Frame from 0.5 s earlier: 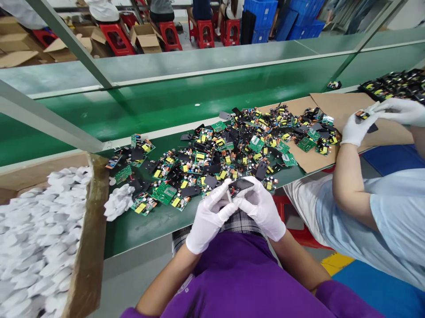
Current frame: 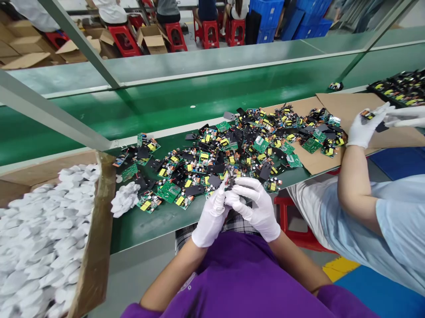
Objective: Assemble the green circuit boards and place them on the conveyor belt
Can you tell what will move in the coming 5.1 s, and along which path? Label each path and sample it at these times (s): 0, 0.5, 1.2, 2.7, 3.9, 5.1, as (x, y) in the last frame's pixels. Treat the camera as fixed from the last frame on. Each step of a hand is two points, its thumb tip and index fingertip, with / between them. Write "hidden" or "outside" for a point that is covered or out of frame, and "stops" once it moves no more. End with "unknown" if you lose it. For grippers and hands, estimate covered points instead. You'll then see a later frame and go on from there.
green circuit board with black flap: (229, 185) (230, 192) (232, 197) (228, 196) (224, 197) (223, 195)
small white pad: hidden (233, 199) (225, 196) hidden (220, 201) (222, 198)
right hand: (234, 202)/(233, 190) (227, 208)/(233, 186) (223, 203)/(226, 183) (221, 199)/(217, 192) (216, 203)/(213, 187) (213, 209)/(212, 182)

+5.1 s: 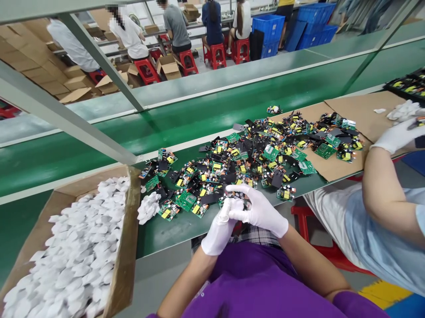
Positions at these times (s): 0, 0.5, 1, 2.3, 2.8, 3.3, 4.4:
green circuit board with black flap: (236, 201) (235, 204) (235, 205) (245, 202) (238, 209) (225, 213) (177, 230)
right hand: (228, 215)/(226, 189) (228, 211)/(225, 197) (232, 207)/(224, 201) (222, 222)/(224, 193) (223, 217)/(220, 203) (224, 209)/(213, 199) (215, 218)/(204, 198)

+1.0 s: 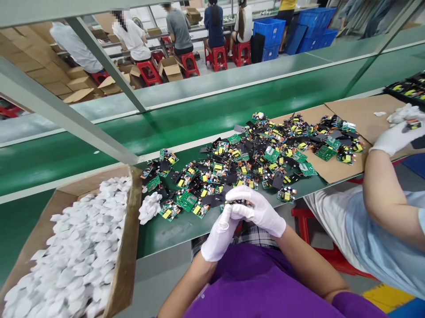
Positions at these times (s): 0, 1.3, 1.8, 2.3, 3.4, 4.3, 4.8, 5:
green circuit board with black flap: (238, 203) (249, 200) (242, 207) (230, 210) (183, 226) (152, 133) (105, 157) (105, 157)
small white pad: hidden (246, 205) hidden hidden hidden (157, 135) (106, 158) (106, 158)
left hand: (236, 211)/(237, 207) (230, 193)/(234, 207) unknown
right hand: (233, 207)/(225, 202) (223, 223)/(225, 193) (224, 217)/(221, 203) (225, 209)/(214, 199) (216, 219)/(205, 198) (189, 130)/(192, 125) (177, 168)/(174, 165) (175, 192)/(170, 183)

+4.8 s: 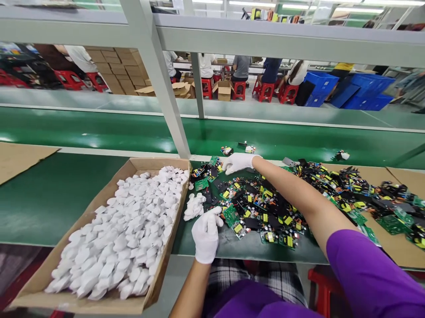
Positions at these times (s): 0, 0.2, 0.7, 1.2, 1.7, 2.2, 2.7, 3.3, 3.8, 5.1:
green circuit board with black flap: hidden hidden (233, 192) (251, 196) (198, 237) (189, 225) (187, 223) (186, 223) (197, 225) (299, 224)
left hand: (211, 214)/(220, 213) (212, 212)/(220, 211) (213, 209)/(219, 204) (239, 219)/(220, 194) (201, 233)/(201, 226) (194, 224)/(181, 211) (194, 223)/(182, 210) (195, 222)/(182, 210) (202, 225)/(190, 209) (300, 239)/(280, 207)
right hand: (228, 174)/(224, 171) (221, 196)/(216, 186) (225, 185)/(231, 186) (237, 181)/(243, 191) (231, 205)/(223, 199) (202, 205)/(197, 209) (207, 207)/(202, 203) (199, 212)/(201, 209) (246, 213)/(235, 204) (308, 225)/(310, 215)

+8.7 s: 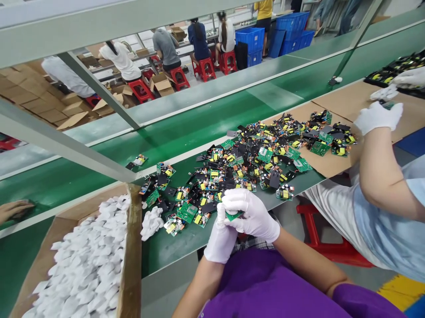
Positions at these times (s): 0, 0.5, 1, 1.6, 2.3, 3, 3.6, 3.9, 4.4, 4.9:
left hand: (223, 201)/(239, 199) (228, 202)/(239, 197) (220, 203)/(234, 212) (224, 205)/(234, 197) (221, 204)/(229, 197) (224, 202)/(228, 206) (219, 205)/(233, 210) (218, 201)/(232, 212) (218, 204)/(234, 216) (221, 205)/(241, 209)
right hand: (223, 224)/(223, 214) (225, 223)/(226, 219) (233, 217)/(227, 202) (225, 223)/(225, 214) (227, 222)/(223, 218) (222, 227)/(220, 200) (224, 223)/(215, 205) (223, 219)/(217, 200) (225, 213)/(218, 204) (230, 206)/(220, 206)

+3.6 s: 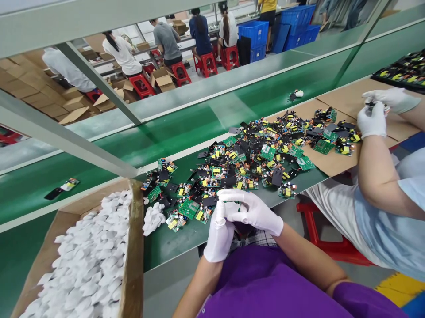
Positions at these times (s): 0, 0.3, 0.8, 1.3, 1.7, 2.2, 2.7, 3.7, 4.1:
green circuit board with black flap: (234, 208) (233, 204) (235, 207) (238, 215) (239, 215) (233, 214) (224, 222) (156, 249) hidden
small white pad: (231, 209) (232, 210) (233, 210) (235, 211) (237, 213) (234, 212) (226, 219) hidden hidden
left hand: (222, 201)/(236, 207) (221, 197)/(235, 208) (221, 201)/(237, 213) (224, 201)/(243, 206) (225, 203)/(247, 199) (239, 204)/(241, 217) (214, 213)/(233, 216) (144, 234)/(150, 228) unknown
right hand: (226, 219)/(218, 201) (225, 216)/(219, 196) (228, 209)/(220, 200) (233, 203)/(223, 202) (231, 203)/(229, 203) (236, 192)/(224, 196) (228, 234)/(215, 209) (162, 210)/(160, 214) (155, 210)/(149, 208)

